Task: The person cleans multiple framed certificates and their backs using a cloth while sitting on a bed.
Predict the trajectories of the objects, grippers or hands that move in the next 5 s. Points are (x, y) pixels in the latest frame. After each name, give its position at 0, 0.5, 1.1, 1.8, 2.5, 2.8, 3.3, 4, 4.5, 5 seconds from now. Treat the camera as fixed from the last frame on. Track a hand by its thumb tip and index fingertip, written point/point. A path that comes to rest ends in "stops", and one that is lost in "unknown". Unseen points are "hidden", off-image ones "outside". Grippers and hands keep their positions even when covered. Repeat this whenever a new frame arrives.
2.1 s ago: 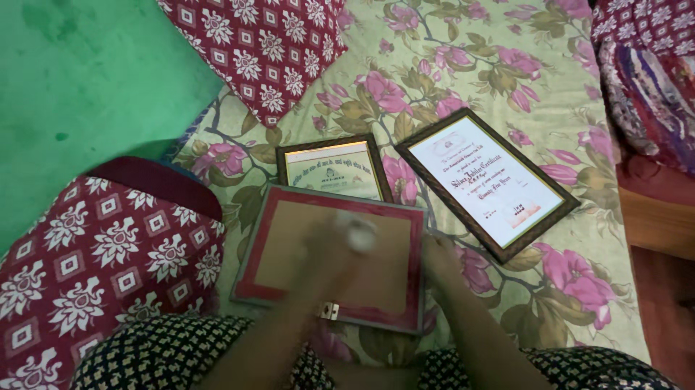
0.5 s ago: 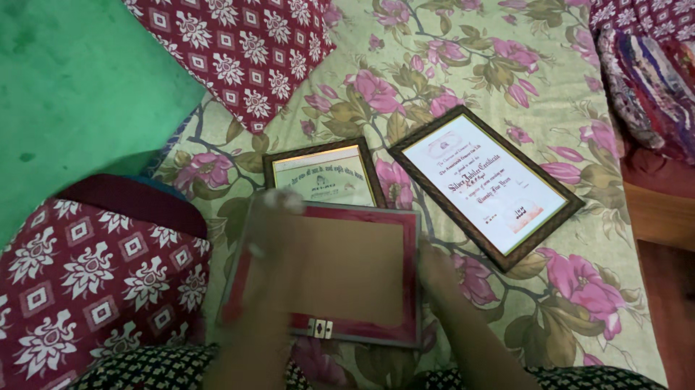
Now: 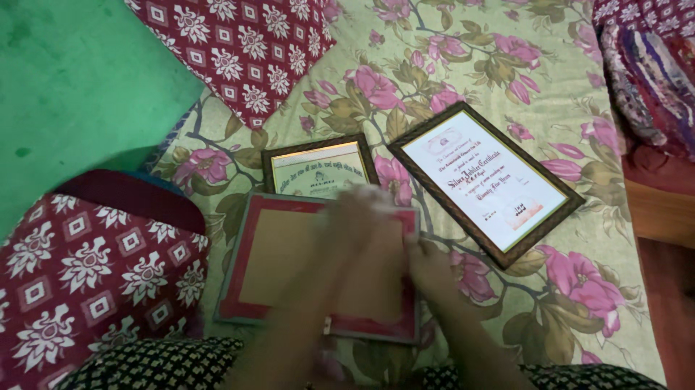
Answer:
white cleaning cloth: (367, 202) (271, 304) (274, 214) (281, 209) (344, 228) (372, 264) (366, 218) (393, 264) (415, 214) (253, 229)
left hand: (359, 231)/(372, 206) (254, 306)/(274, 294) (270, 231)/(275, 207) (284, 223)/(295, 198) (342, 244)/(343, 233) (366, 294)/(374, 275) (368, 248)/(375, 224) (401, 288)/(410, 266) (425, 220)/(421, 212) (250, 245)/(254, 212)
right hand: (408, 246)/(421, 241) (369, 309)/(381, 247) (373, 318)/(381, 251) (371, 318)/(380, 250) (433, 295)/(413, 254) (426, 277)/(414, 251) (427, 263)/(414, 249) (429, 263)/(423, 235) (439, 259)/(442, 230) (420, 277)/(417, 244)

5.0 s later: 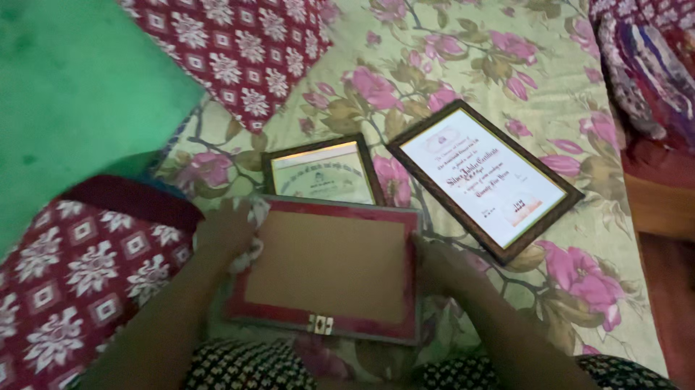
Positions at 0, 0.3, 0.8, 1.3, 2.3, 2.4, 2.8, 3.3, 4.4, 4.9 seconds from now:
white cleaning cloth: (252, 230) (238, 294) (283, 238) (274, 223) (349, 235) (358, 280) (283, 247) (340, 297) (244, 287) (242, 289)
left hand: (249, 246)/(253, 214) (239, 292)/(237, 272) (286, 252)/(278, 222) (291, 237)/(278, 211) (385, 266)/(388, 235) (403, 282)/(410, 251) (290, 268)/(297, 241) (403, 306)/(405, 300) (311, 303)/(314, 294) (313, 293)/(314, 286)
right hand: (417, 272)/(413, 240) (411, 285)/(412, 251) (409, 284)/(415, 257) (409, 284)/(411, 228) (414, 274)/(424, 243) (417, 270)/(422, 236) (411, 285)/(413, 238) (418, 280)/(411, 239) (414, 290)/(413, 246) (414, 292)/(415, 249)

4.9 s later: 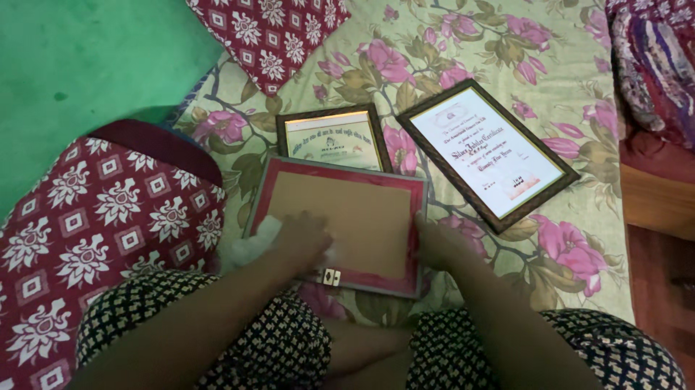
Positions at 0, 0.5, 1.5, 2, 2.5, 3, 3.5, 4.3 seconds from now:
white cleaning cloth: (254, 243) (245, 249) (302, 260) (318, 258) (342, 245) (280, 226) (276, 185) (301, 184)
frame with red-bordered brown back: (337, 224) (325, 224) (328, 223) (332, 226) (329, 227) (338, 227) (356, 193) (507, 152)
left hand: (321, 252)/(322, 247) (308, 254)/(309, 244) (360, 295)/(372, 286) (389, 256)/(389, 247) (400, 239)/(400, 226) (292, 185)/(282, 174) (256, 145)/(236, 136) (293, 155)/(276, 144)
right hand: (416, 258)/(421, 219) (416, 253)/(410, 219) (429, 243)/(411, 218) (430, 248)/(416, 217) (422, 244)/(414, 222) (405, 225)/(417, 235) (442, 174)/(436, 178) (567, 195)/(554, 193)

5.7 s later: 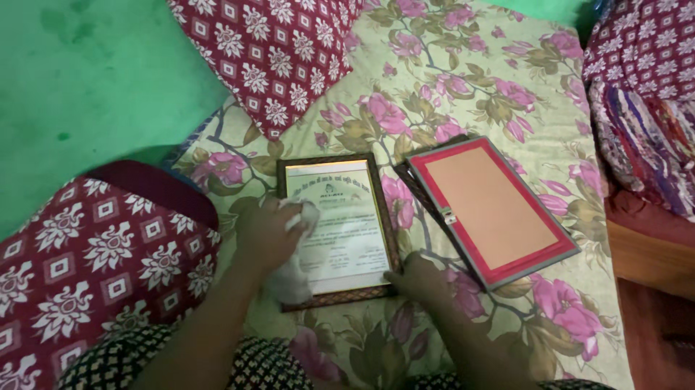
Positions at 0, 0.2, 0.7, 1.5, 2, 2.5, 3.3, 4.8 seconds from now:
white cleaning cloth: (292, 255) (290, 257) (278, 230) (309, 280) (307, 282) (317, 312) (348, 274) (331, 269)
brown-framed certificate with green Hindi lettering: (338, 229) (328, 232) (333, 227) (327, 271) (326, 269) (352, 282) (399, 245) (403, 256)
left hand: (304, 226)/(300, 206) (300, 229)/(296, 210) (274, 200)/(264, 178) (331, 246)/(327, 230) (365, 279)/(371, 259) (387, 341)/(387, 329) (415, 261)/(413, 259) (404, 263)/(404, 261)
right hand: (390, 278)/(411, 271) (385, 279)/(398, 284) (418, 237)/(421, 234) (414, 267)/(415, 258) (426, 249)/(433, 227) (432, 294)/(422, 273) (430, 286)/(424, 268) (430, 289)/(417, 280)

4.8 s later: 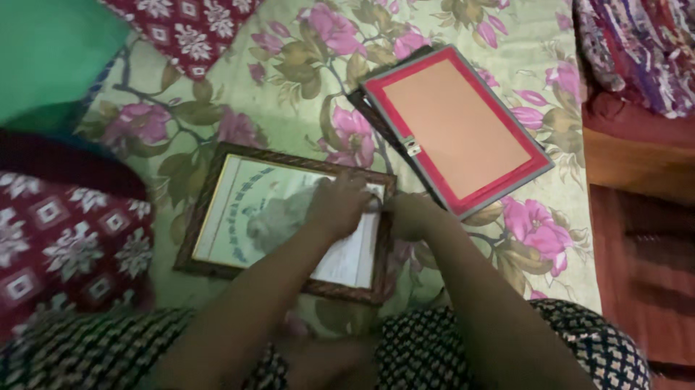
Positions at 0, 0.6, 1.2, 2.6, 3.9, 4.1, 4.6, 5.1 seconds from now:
white cleaning cloth: (285, 217) (259, 264) (297, 229) (265, 267) (228, 286) (236, 283) (267, 222) (239, 278)
left hand: (367, 202)/(367, 200) (341, 279)/(345, 270) (363, 196)/(364, 193) (344, 236)/(342, 225) (300, 269)/(307, 253) (303, 253)/(307, 239) (315, 178)/(318, 166) (293, 247)/(296, 236)
right hand: (398, 226)/(384, 217) (392, 246)/(382, 227) (395, 230)/(390, 221) (384, 242)/(382, 224) (384, 258)/(384, 237) (386, 256)/(382, 231) (390, 242)/(390, 236) (385, 255)/(379, 226)

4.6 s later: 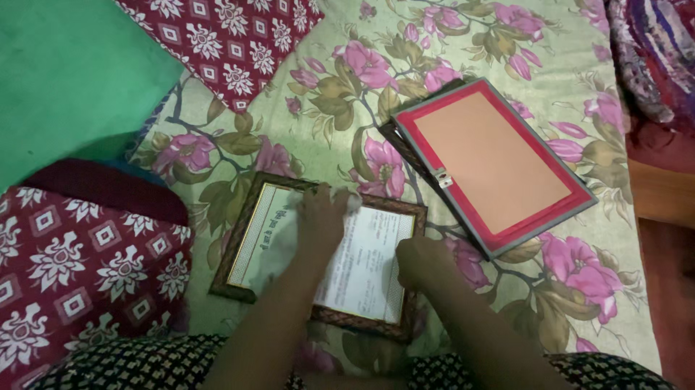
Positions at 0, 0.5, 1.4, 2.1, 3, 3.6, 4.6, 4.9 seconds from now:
white cleaning cloth: (291, 249) (263, 304) (282, 247) (259, 263) (344, 232) (277, 221) (265, 211) (337, 214)
brown-framed certificate with green Hindi lettering: (321, 253) (325, 246) (336, 255) (332, 253) (320, 258) (326, 256) (325, 254) (318, 255)
left hand: (338, 207)/(341, 195) (315, 275)/(318, 264) (295, 205)/(303, 191) (282, 225)/(280, 208) (421, 217)/(422, 212) (320, 190)/(325, 177) (348, 205)/(350, 193) (408, 211)/(412, 211)
right hand: (412, 273)/(412, 267) (408, 286)/(402, 255) (408, 276)/(415, 265) (407, 275)/(413, 255) (411, 270)/(424, 228) stops

